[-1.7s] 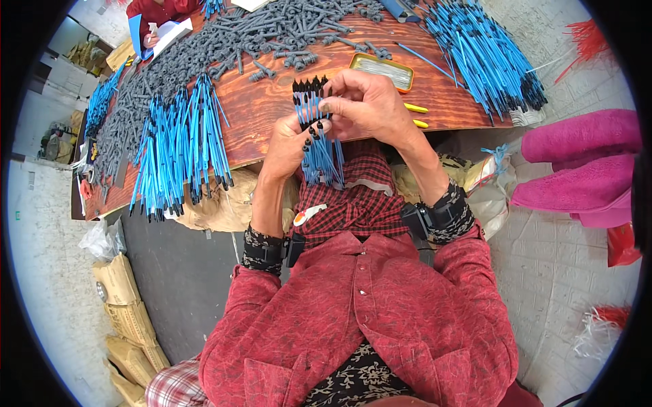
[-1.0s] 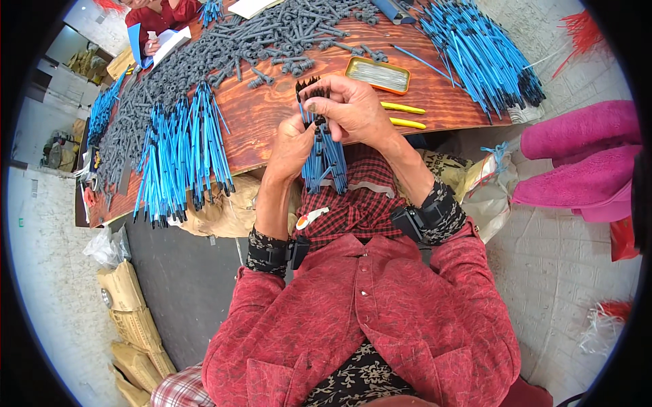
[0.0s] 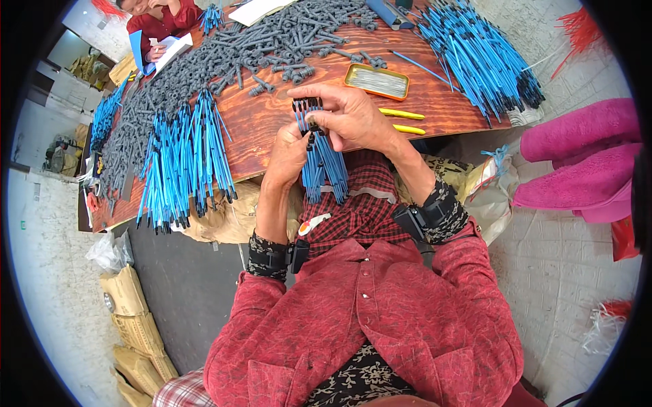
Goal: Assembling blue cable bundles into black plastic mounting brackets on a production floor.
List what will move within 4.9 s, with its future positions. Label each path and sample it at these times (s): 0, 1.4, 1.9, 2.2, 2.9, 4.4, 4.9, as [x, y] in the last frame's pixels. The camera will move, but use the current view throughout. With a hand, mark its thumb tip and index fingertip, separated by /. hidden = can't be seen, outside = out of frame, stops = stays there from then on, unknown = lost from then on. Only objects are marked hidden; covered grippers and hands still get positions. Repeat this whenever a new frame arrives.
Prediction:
bundle of blue rods with black tips: [321, 151] [317, 147] [316, 149] [317, 149] [323, 171] stops
left hand: [325, 131]/[331, 128] [319, 123]/[327, 113] [321, 127]/[332, 117] [322, 130]/[330, 117] [326, 171]/[337, 163] [323, 155]/[327, 145] [325, 154]/[329, 142]
right hand: [312, 119]/[295, 98] [375, 71]/[371, 66] [356, 98]/[342, 93] [351, 100]/[347, 95] [334, 168]/[314, 171] [379, 90]/[375, 88] [382, 78]/[382, 77]

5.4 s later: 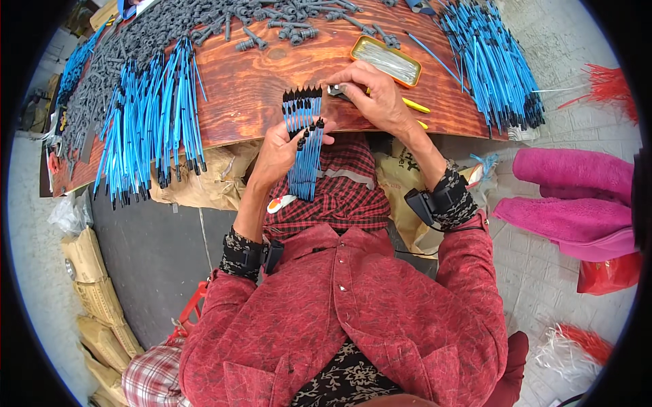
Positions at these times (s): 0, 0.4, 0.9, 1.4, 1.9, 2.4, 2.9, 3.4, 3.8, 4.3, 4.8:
right hand: [344, 87]/[334, 82] [333, 89]/[327, 83] [329, 86]/[324, 80] [331, 85]/[323, 77] [331, 89]/[319, 83] [331, 87]/[319, 83] [324, 90]/[316, 83] [314, 94]/[311, 85] [313, 93]/[310, 86] [312, 90]/[305, 84] [314, 91]/[315, 86]

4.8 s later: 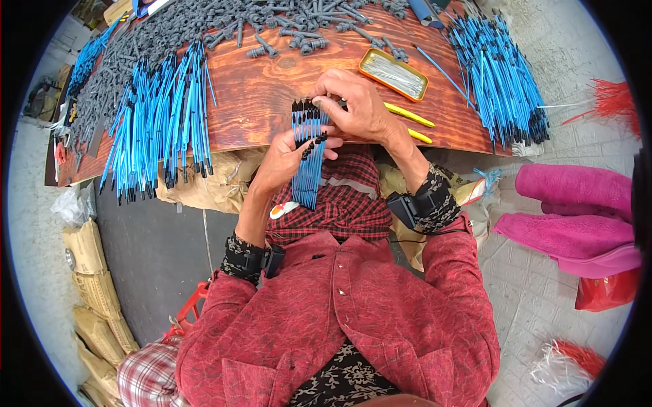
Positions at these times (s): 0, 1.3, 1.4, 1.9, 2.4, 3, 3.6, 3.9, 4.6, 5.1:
right hand: [322, 102]/[323, 97] [308, 104]/[303, 99] [307, 105]/[301, 98] [305, 96]/[292, 92] [327, 92]/[320, 84] [299, 122]/[294, 113] [369, 59]/[367, 51] [390, 68]/[391, 67] [336, 112]/[329, 106] [322, 111]/[323, 105]

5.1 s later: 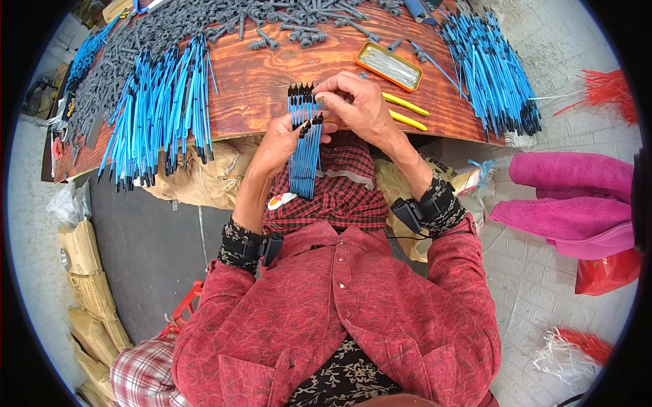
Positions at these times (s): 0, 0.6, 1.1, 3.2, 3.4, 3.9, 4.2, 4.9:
right hand: [322, 97]/[323, 92] [328, 95]/[327, 90] [327, 95]/[326, 89] [316, 99]/[315, 93] [316, 98]/[316, 92] [314, 98]/[313, 94] [313, 98]/[313, 95] [338, 91]/[332, 81]

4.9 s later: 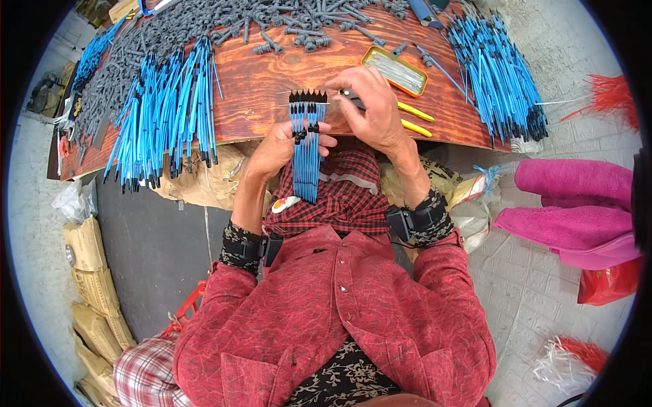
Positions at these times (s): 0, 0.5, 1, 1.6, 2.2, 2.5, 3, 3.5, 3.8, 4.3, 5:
bundle of blue rods with black tips: [307, 146] [305, 146] [285, 159] [282, 173] [270, 184] [296, 185] [289, 224] [315, 262] [318, 254] [323, 257] [316, 259]
thin metal wire pin: hidden hidden hidden hidden hidden hidden hidden [305, 315] [304, 308] [321, 301] [313, 287]
thin metal wire pin: hidden hidden hidden hidden hidden hidden hidden [303, 344] [304, 337] [319, 327] [310, 314]
left hand: [317, 133]/[326, 129] [314, 132]/[323, 127] [285, 158]/[295, 151] [278, 143]/[288, 148] [261, 170]/[264, 174] [304, 169]/[312, 171] [327, 233]/[332, 222] [360, 282]/[364, 267] [354, 277]/[362, 258] [352, 275]/[362, 263] [337, 282]/[346, 265]
right hand: [340, 97]/[333, 87] [323, 107]/[323, 100] [326, 142]/[284, 143] [293, 187]/[272, 179] [280, 203]/[266, 188] [307, 207]/[279, 201] [312, 229]/[294, 196] [325, 238]/[314, 193] [359, 212]/[318, 181] [344, 216]/[312, 201] [331, 202]/[301, 219]

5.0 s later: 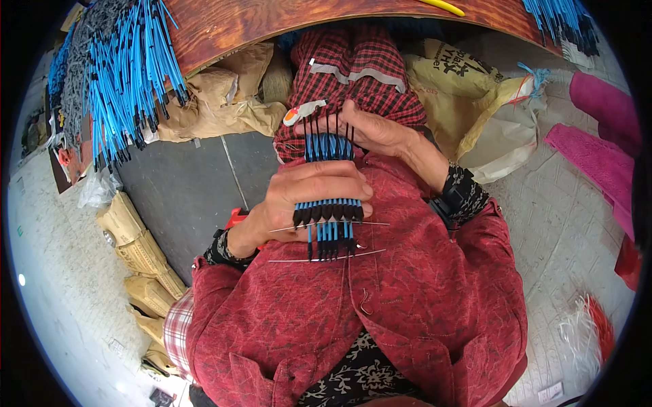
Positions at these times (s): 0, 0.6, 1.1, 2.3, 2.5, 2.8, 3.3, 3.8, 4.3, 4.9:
bundle of blue rods with black tips: [329, 185] [334, 189] [334, 195] [354, 191] [351, 191] [347, 191] [346, 191] [347, 189] [346, 184] [344, 184]
thin metal wire pin: [329, 223] [341, 238] [333, 254] [366, 244] [363, 245] [358, 246] [358, 247] [362, 245] [354, 244] [350, 247]
thin metal wire pin: [327, 258] [328, 268] [334, 276] [370, 264] [365, 266] [361, 266] [360, 268] [360, 268] [348, 266] [344, 267]
left hand: [357, 217]/[364, 197] [336, 239]/[361, 229] [290, 114]/[309, 125] [322, 99]/[351, 107] [323, 101]/[351, 103] [314, 105]/[333, 98] [323, 111]/[346, 109] [330, 116]/[355, 113] [354, 116]/[373, 121] [360, 119]/[379, 131]
right hand: [341, 107]/[309, 133] [309, 135]/[297, 135] [312, 144]/[301, 143] [317, 131]/[318, 155] [318, 129]/[315, 152] [315, 128]/[308, 146] [314, 131]/[306, 147] [331, 142]/[331, 145] [349, 137]/[344, 153] [364, 121]/[337, 88]

